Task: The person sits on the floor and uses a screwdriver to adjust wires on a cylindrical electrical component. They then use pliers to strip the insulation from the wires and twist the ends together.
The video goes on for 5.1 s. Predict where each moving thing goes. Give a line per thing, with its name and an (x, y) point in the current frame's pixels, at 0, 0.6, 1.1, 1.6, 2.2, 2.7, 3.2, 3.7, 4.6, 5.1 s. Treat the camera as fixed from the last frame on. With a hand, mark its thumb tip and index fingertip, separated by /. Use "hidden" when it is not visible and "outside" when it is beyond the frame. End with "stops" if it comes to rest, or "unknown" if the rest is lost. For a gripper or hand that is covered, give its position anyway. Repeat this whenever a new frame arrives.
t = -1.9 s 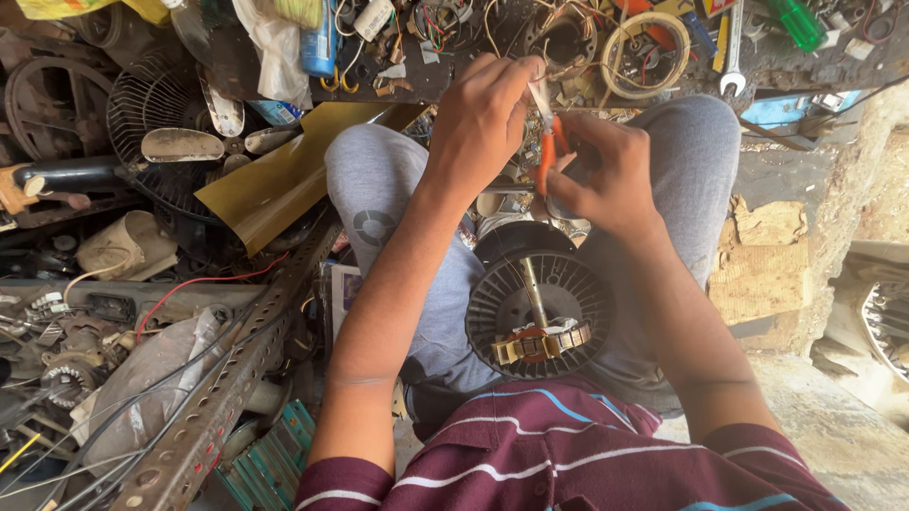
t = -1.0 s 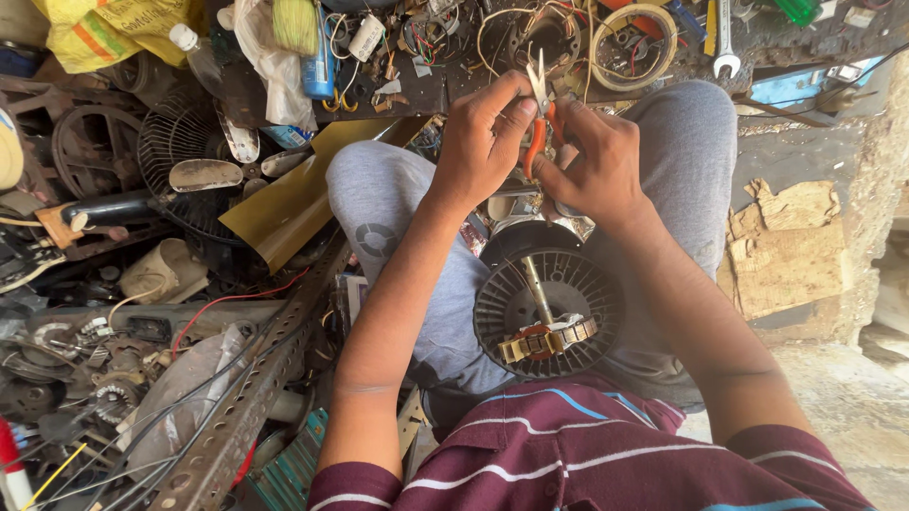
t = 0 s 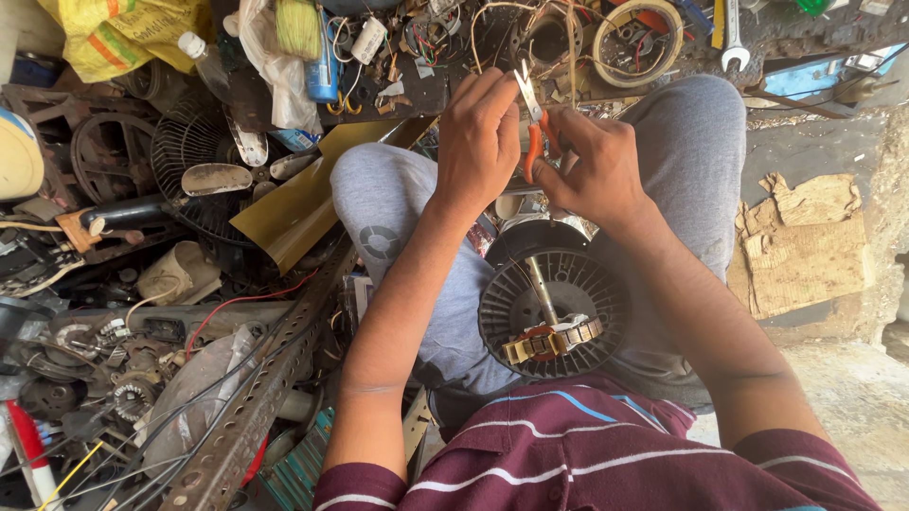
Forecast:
orange-handled scissors: (537, 124) (539, 127) (538, 124) (538, 133) (570, 122) (567, 127) (583, 110) (606, 88) (631, 104) (634, 121)
thin cream motor lead wires: (514, 77) (520, 77) (521, 84) (521, 93) (527, 88) (534, 96) (552, 118) (557, 124) (557, 126) (561, 131)
left hand: (509, 97)/(516, 93) (520, 89)/(522, 88) (520, 95)/(521, 104) (520, 105)/(521, 114) (514, 103)/(524, 108) (530, 112)/(533, 101) (542, 122)/(546, 110) (544, 132)/(554, 129) (523, 132)/(537, 130) (534, 140)/(544, 134)
right hand: (539, 161)/(551, 135) (527, 166)/(545, 129) (538, 158)/(547, 131) (524, 176)/(554, 146) (549, 163)/(577, 113) (552, 154)/(580, 123) (564, 131)/(597, 94) (573, 121)/(598, 85) (596, 143)/(612, 101) (583, 153)/(606, 112)

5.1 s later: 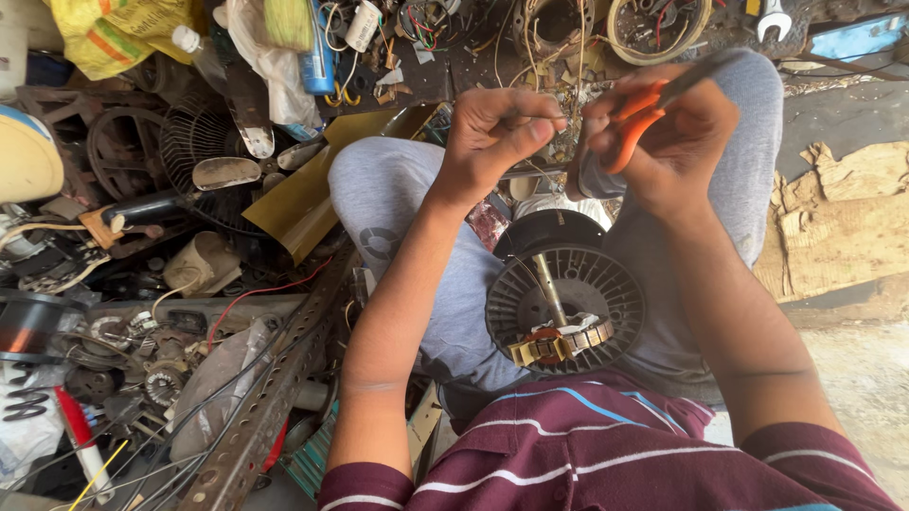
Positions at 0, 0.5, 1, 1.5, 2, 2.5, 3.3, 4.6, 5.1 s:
orange-handled scissors: (653, 102) (686, 82) (650, 90) (652, 83) (644, 93) (604, 171) (597, 170) (571, 129) (571, 124)
thin cream motor lead wires: (571, 116) (575, 118) (570, 106) (578, 119) (578, 131) (552, 105) (543, 103) (544, 75) (552, 75)
left hand: (541, 128)/(553, 120) (556, 132)/(567, 126) (552, 120)/(561, 119) (570, 132)/(567, 125) (565, 141)/(567, 133) (537, 115)/(539, 109) (533, 112)/(538, 104) (541, 94)/(545, 76) (541, 84)/(544, 87)
right hand: (596, 140)/(622, 93) (626, 102)/(662, 76) (597, 122)/(636, 78) (598, 118)/(630, 82) (591, 132)/(619, 93) (626, 226)/(584, 198) (623, 221)/(588, 202) (580, 166)/(583, 134) (576, 159)/(581, 121)

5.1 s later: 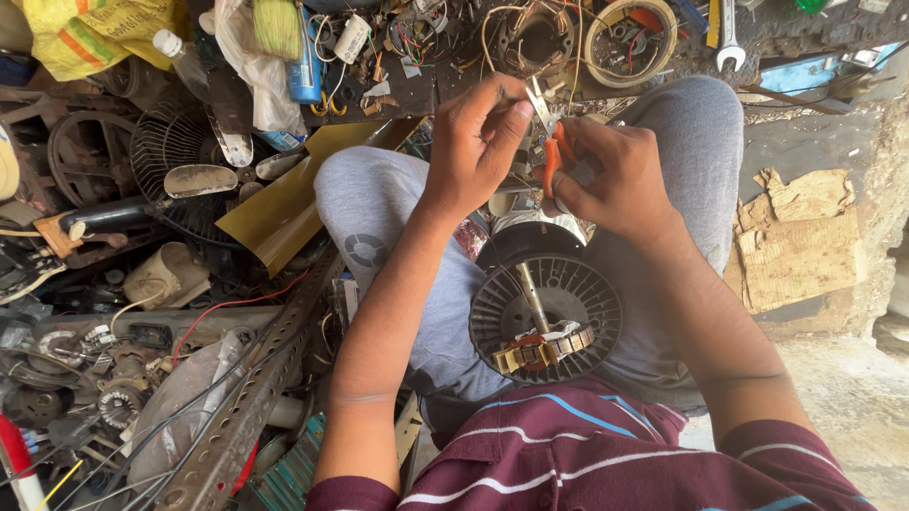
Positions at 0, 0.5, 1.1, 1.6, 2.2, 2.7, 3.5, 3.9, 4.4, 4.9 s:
orange-handled scissors: (551, 141) (554, 141) (553, 128) (548, 121) (550, 130) (551, 129) (546, 133) stops
left hand: (525, 101)/(528, 104) (508, 90)/(510, 89) (519, 100)/(527, 92) (532, 109)/(538, 99) (526, 108)/(530, 95) (523, 118)/(526, 88) (526, 110)/(533, 102) (528, 111)/(526, 104) (524, 110)/(527, 107) (525, 112)/(525, 112)
right hand: (556, 174)/(561, 138) (560, 170)/(569, 130) (559, 158)/(565, 115) (552, 155)/(558, 111) (556, 151)/(561, 114) (556, 150)/(566, 132) (548, 166)/(559, 139) (553, 164)/(564, 143) (549, 173)/(566, 153) (549, 157)/(560, 148)

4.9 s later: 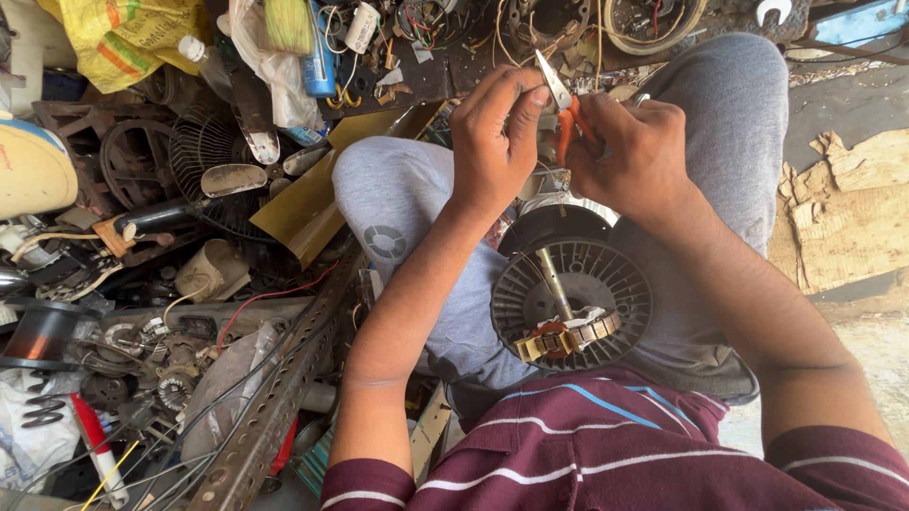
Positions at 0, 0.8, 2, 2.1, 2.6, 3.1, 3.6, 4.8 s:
orange-handled scissors: (565, 111) (552, 113) (636, 80) (638, 76) (634, 66) (634, 69) (638, 77) (627, 163)
thin cream motor lead wires: (537, 74) (525, 72) (573, 99) (575, 98) (578, 109) (589, 113) (581, 106) (542, 52)
left hand: (541, 87)/(541, 87) (541, 91)/(549, 86) (565, 112)/(565, 96) (566, 112)/(568, 99) (566, 109)/(569, 108) (577, 111)/(575, 98) (572, 110)/(570, 96) (517, 60)/(536, 65)
right hand: (571, 135)/(582, 124) (564, 153)/(578, 122) (597, 97)/(630, 60) (597, 96)/(630, 59) (592, 102)/(613, 70) (605, 98)/(610, 71) (591, 116)/(620, 73) (579, 131)/(619, 127)

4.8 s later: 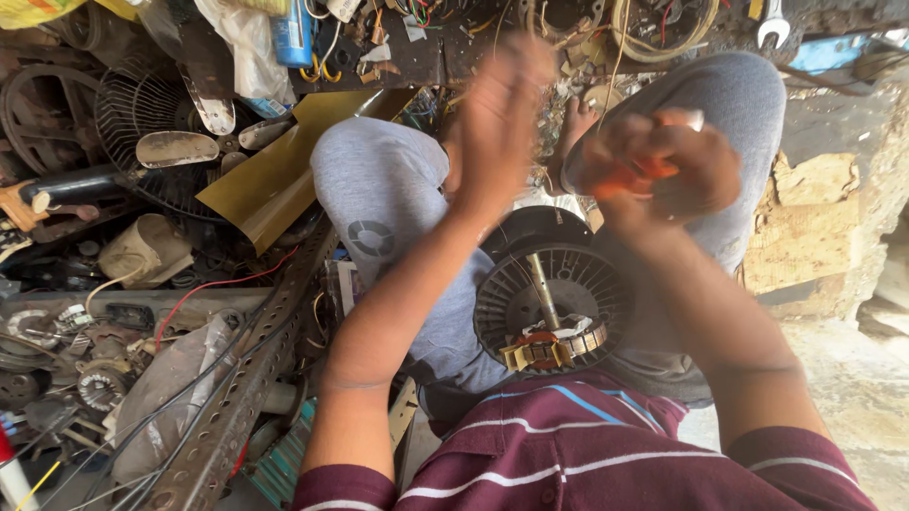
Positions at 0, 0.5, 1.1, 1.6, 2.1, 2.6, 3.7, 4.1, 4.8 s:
orange-handled scissors: (632, 173) (669, 110) (668, 120) (668, 106) (673, 101) (672, 107) (677, 90) (667, 97) (681, 80)
thin cream motor lead wires: (557, 45) (573, 89) (592, 110) (589, 111) (591, 120) (592, 120) (602, 109) (608, 103) (611, 78)
left hand: (531, 52)/(548, 59) (559, 79)/(554, 74) (584, 103)/(583, 93) (584, 105)/(585, 92) (595, 120)/(594, 107) (593, 125)/(589, 113) (598, 113)/(580, 103) (605, 117)/(594, 98) (593, 93)/(595, 80)
right hand: (584, 135)/(628, 135) (600, 124)/(646, 88) (602, 113)/(651, 87) (601, 117)/(642, 91) (602, 124)/(645, 97) (605, 120)/(645, 101) (611, 111)/(654, 93) (613, 108)/(656, 93) (621, 91)/(678, 61)

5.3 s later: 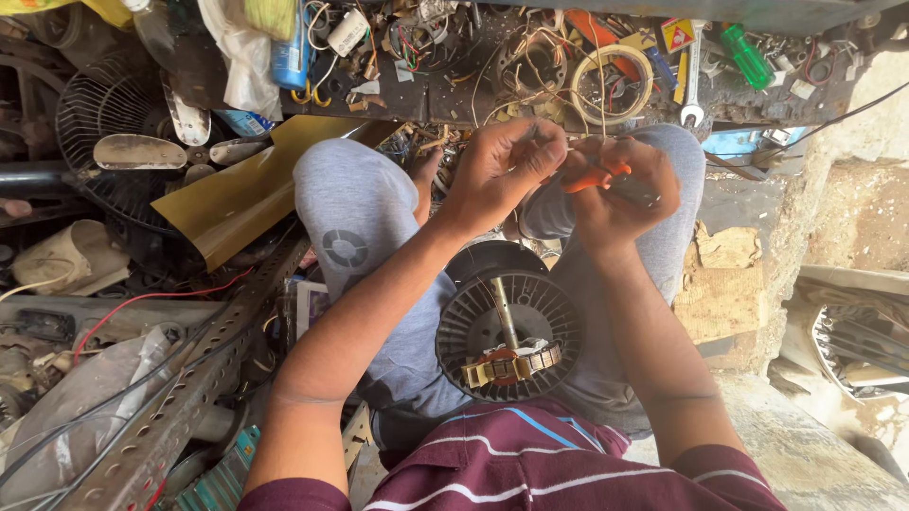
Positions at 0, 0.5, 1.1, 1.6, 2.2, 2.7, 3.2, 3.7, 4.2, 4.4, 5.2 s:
orange-handled scissors: (604, 173) (616, 176) (622, 169) (596, 170) (558, 192) (549, 191) (549, 196) (547, 193) (552, 197) (542, 195) (541, 198)
thin cream motor lead wires: (572, 139) (576, 147) (576, 149) (555, 124) (541, 134) (533, 123) stops
left hand: (561, 152)/(565, 153) (573, 166)/(565, 157) (574, 164)/(571, 147) (549, 140)/(549, 135) (532, 133)/(531, 129) (530, 135)/(525, 131) (527, 137)/(525, 136) (528, 138)/(525, 137) (523, 134)/(521, 135) stops
right hand: (573, 154)/(611, 153) (573, 161)/(614, 154) (569, 164)/(616, 149) (547, 179)/(579, 158) (553, 234)/(524, 203) (537, 232)/(540, 217) (540, 236)/(546, 225) (534, 236)/(545, 224) (545, 235)/(544, 223) (528, 237)/(536, 225) (525, 237)/(529, 222)

